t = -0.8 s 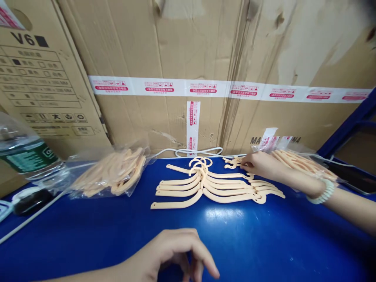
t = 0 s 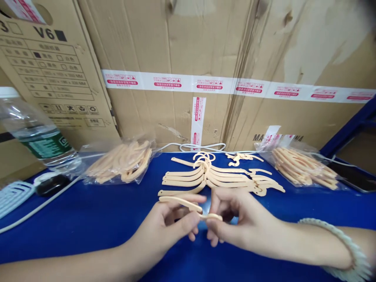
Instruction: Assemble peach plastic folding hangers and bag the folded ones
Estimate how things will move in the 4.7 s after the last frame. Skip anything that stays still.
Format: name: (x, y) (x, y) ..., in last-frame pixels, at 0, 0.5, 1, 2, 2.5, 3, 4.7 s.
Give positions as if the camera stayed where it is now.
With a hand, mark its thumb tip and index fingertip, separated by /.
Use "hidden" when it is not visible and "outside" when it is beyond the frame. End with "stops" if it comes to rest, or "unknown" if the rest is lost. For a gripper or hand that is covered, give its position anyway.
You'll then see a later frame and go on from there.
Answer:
peach plastic folding hanger: (205, 183) (205, 183) (206, 172) (241, 184) (240, 188) (242, 195) (214, 197)
peach notched hanger end piece: (191, 208) (174, 189) (166, 184) (164, 189) (166, 188) (159, 190) (140, 218)
left hand: (204, 215)/(206, 209) (190, 189)/(181, 201) (185, 189)/(180, 191) (182, 195)/(176, 197) (183, 199)/(177, 201) (186, 195)/(172, 198) (197, 264)/(212, 241)
right hand: (201, 233)/(215, 224) (213, 185)/(209, 171) (218, 178)/(218, 179) (247, 193)/(242, 189) (252, 196)/(244, 195) (248, 204)/(242, 199) (269, 215)/(260, 208)

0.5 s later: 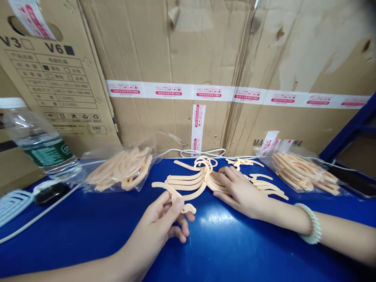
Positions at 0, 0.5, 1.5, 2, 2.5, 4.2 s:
peach plastic folding hanger: (206, 183) (208, 178) (243, 191) (243, 195) (245, 203) (216, 205)
peach notched hanger end piece: (175, 196) (168, 190) (165, 196) (167, 195) (160, 197) (141, 227)
left hand: (192, 197)/(183, 209) (188, 196)/(182, 199) (184, 203)/(179, 205) (186, 207)/(180, 209) (188, 203)/(174, 205) (201, 277)/(215, 251)
right hand: (215, 191)/(211, 177) (220, 184)/(220, 185) (250, 200)/(244, 196) (255, 203)/(247, 202) (252, 212)/(245, 206) (273, 223)/(264, 216)

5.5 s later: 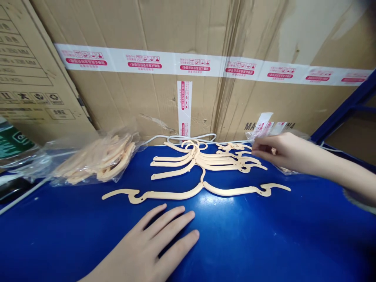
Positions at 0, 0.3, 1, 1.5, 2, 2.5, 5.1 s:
peach plastic folding hanger: (193, 162) (193, 162) (193, 162) (193, 162) (193, 162) (193, 162) (253, 189)
peach notched hanger end piece: hidden hidden hidden (241, 142) (188, 200) (160, 198) (135, 197)
left hand: (186, 274)/(198, 237) (185, 270)/(197, 236) (182, 257)/(196, 235) (179, 258)/(196, 236) (188, 267)/(202, 222) (169, 195)/(162, 206) (157, 218)/(155, 216)
right hand: (255, 148)/(257, 156) (252, 146)/(249, 147) (248, 154)/(230, 150) (246, 148)/(232, 144) (226, 228)/(203, 204) (225, 171)/(219, 169) unknown

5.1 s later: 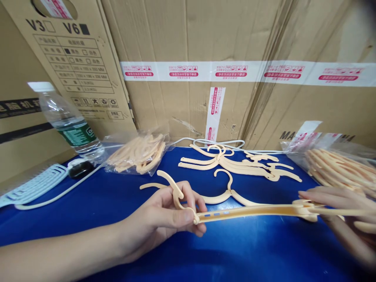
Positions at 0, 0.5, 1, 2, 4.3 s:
peach plastic folding hanger: (303, 209) (293, 213) (268, 204) (240, 196) (231, 196)
peach notched hanger end piece: (177, 193) (173, 186) (166, 184) (156, 215) (162, 190)
left hand: (198, 216)/(194, 213) (196, 203)/(188, 207) (193, 200)/(179, 201) unknown

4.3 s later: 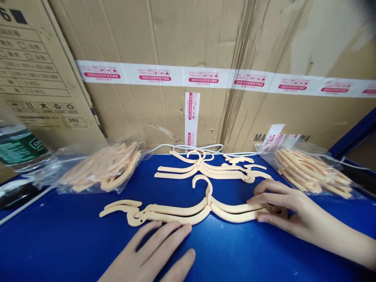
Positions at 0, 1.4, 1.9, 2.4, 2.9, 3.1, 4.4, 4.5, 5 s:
peach plastic folding hanger: (198, 168) (198, 168) (198, 168) (198, 168) (198, 168) (198, 168) (242, 183) (248, 186) (253, 198)
peach notched hanger end piece: hidden hidden hidden (235, 157) (183, 231) (169, 222) (133, 203) (134, 202) (137, 206)
right hand: (257, 213)/(247, 207) (259, 164)/(252, 164) (232, 160)/(228, 164) (236, 153)/(233, 157) (180, 250)/(191, 250) (197, 212)/(180, 214) (264, 193)/(254, 188) (264, 194)/(254, 188) (264, 200)/(256, 197)

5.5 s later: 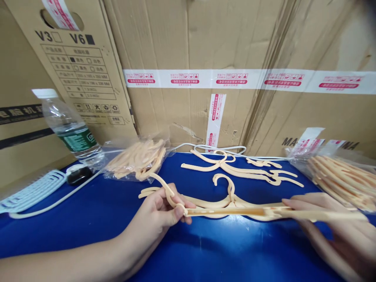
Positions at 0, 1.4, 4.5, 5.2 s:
peach plastic folding hanger: (267, 213) (238, 205) (241, 207) (241, 207)
peach notched hanger end piece: (169, 192) (161, 214) (161, 205) (161, 205)
peach notched hanger end piece: hidden hidden (251, 159) (199, 205)

